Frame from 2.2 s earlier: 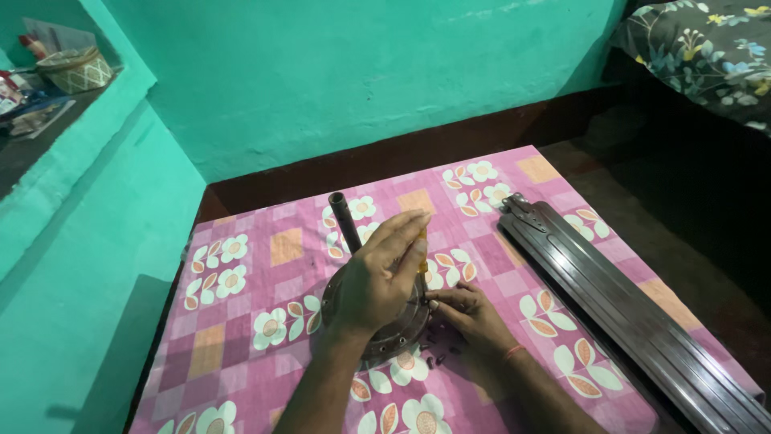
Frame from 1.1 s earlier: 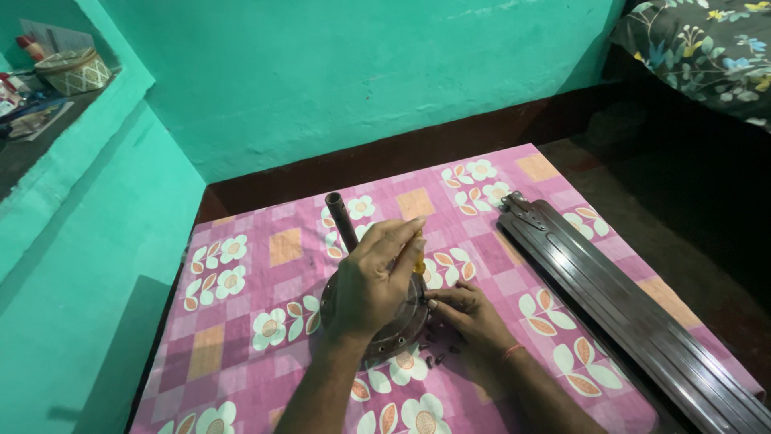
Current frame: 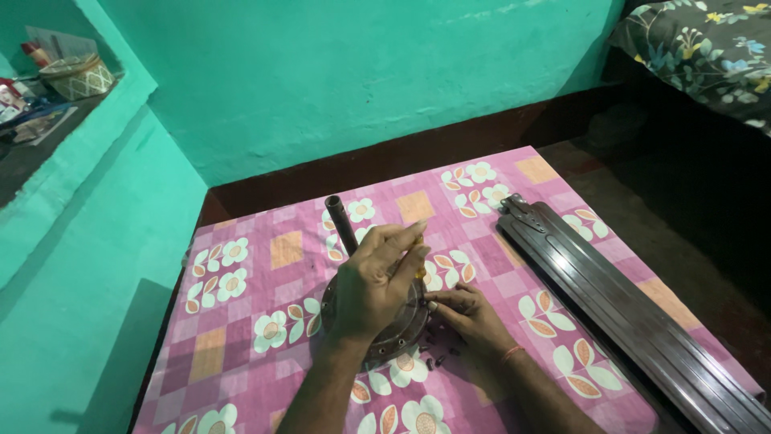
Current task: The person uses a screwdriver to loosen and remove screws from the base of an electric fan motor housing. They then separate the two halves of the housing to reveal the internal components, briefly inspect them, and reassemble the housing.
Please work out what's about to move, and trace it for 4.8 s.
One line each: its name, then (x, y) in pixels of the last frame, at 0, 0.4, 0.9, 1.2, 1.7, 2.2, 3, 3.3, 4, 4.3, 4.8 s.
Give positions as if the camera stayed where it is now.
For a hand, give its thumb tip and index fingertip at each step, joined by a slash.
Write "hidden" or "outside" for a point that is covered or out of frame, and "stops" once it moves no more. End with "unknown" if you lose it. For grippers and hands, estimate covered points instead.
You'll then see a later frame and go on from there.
yellow-handled screwdriver: (420, 268) (421, 258) (421, 265) (422, 266) (420, 268) (418, 261) (421, 269) (420, 268) (419, 272) (441, 295) (420, 303)
small dark screw: hidden hidden hidden hidden hidden (426, 300) (428, 302) (425, 301) (431, 303) (452, 325) (466, 332)
left hand: (425, 251)/(423, 226) (426, 254)/(424, 223) (423, 246)/(424, 221) (424, 245)/(425, 220) (425, 252)/(423, 224) (426, 257)/(420, 223) (423, 255)/(422, 226) (429, 255)/(417, 229) (429, 256)/(408, 235) (450, 279)/(430, 257) (427, 291)/(409, 274)
right hand: (429, 309)/(422, 306) (431, 308)/(423, 303) (429, 307)/(421, 303) (428, 308)/(421, 305) (427, 306)/(419, 302) (429, 307)/(422, 302) (428, 308)/(420, 304) (428, 307)/(422, 301) (436, 310)/(431, 303) (459, 334)/(458, 325) (475, 331)/(473, 323)

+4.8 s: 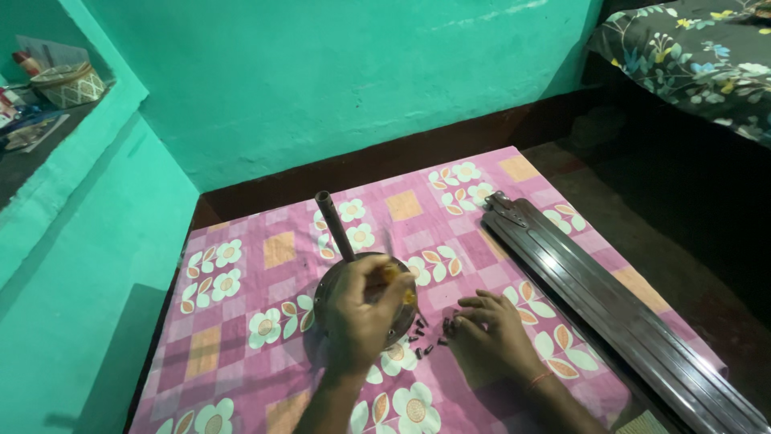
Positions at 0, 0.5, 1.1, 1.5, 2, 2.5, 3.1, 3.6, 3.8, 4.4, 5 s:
yellow-handled screwdriver: (404, 291) (309, 302) (295, 324) (301, 334) (303, 332) (320, 343) (325, 348) (335, 349) (333, 348) stops
left hand: (409, 279)/(393, 264) (292, 296)/(270, 283) (272, 344)/(250, 334) (282, 364)/(254, 360) (285, 364)/(257, 360) (309, 380)/(297, 368) (317, 383)/(306, 377) (332, 384)/(318, 374) (329, 387)/(317, 379) (323, 386)/(310, 379) (323, 388)/(310, 379)
right hand: (460, 321)/(458, 314) (396, 310)/(395, 290) (362, 296)/(358, 274) stops

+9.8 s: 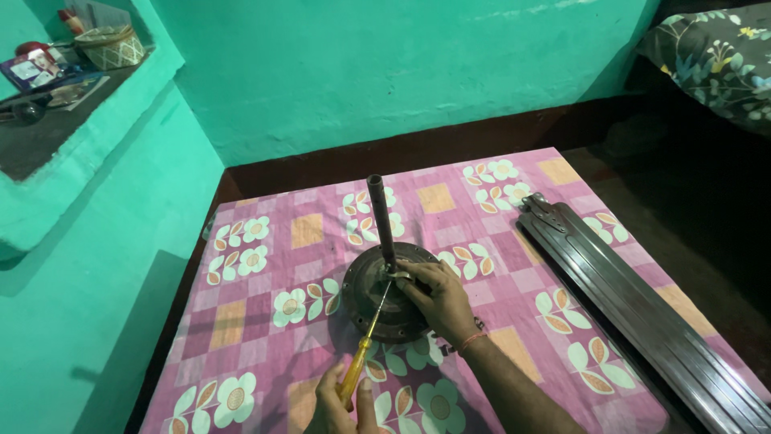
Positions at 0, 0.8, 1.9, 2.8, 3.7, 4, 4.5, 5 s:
yellow-handled screwdriver: (364, 344) (365, 343) (367, 341) (368, 332) (427, 361) (435, 368) (385, 357) (362, 323)
left hand: (361, 386)/(338, 372) (361, 379)/(343, 368) (363, 381)/(335, 360) (365, 366)/(343, 341) (468, 388)/(472, 368) (468, 370)/(460, 355) (394, 377)/(385, 351) (358, 352)/(325, 354)

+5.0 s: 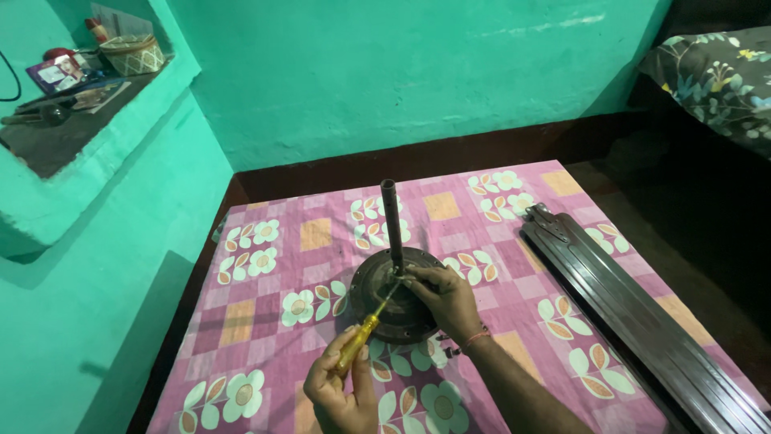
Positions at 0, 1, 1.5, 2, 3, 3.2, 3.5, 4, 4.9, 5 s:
yellow-handled screwdriver: (370, 323) (372, 331) (376, 332) (377, 333) (381, 336) (382, 335) (379, 338) stops
left hand: (365, 351)/(333, 352) (368, 363)/(348, 362) (371, 367)/(353, 367) (372, 368)/(355, 368) (377, 375)/(372, 376) (383, 376)/(376, 372) (372, 382)/(361, 367) (372, 381)/(348, 361) (368, 379)/(354, 372) (371, 374)/(361, 372)

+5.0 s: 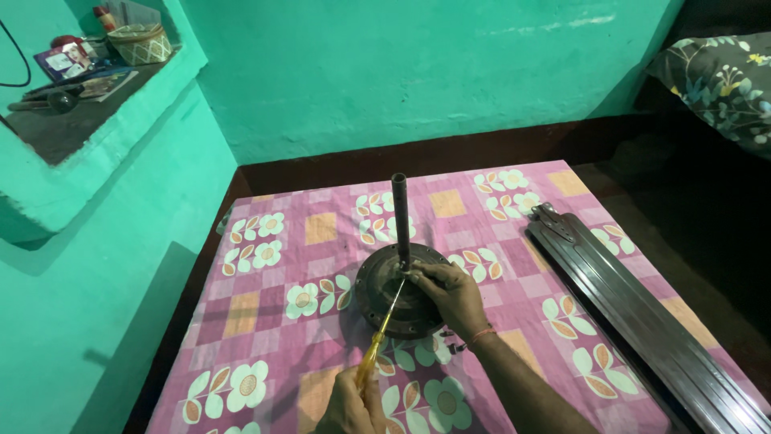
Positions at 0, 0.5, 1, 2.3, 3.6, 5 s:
yellow-handled screwdriver: (378, 338) (380, 338) (379, 339) (382, 341) (426, 393) (380, 274)
small metal bracket: (412, 274) (411, 273) (409, 274) (409, 275) (470, 331) (458, 334)
left hand: (374, 370)/(365, 367) (375, 375)/(356, 364) (373, 376)/(364, 376) (379, 373)/(372, 374) (423, 420)/(420, 418) (398, 271)/(386, 264)
right hand: (416, 279)/(413, 265) (416, 279)/(413, 265) (415, 279)/(411, 265) (414, 282)/(411, 268) (486, 340)/(485, 327) (413, 252)/(404, 260)

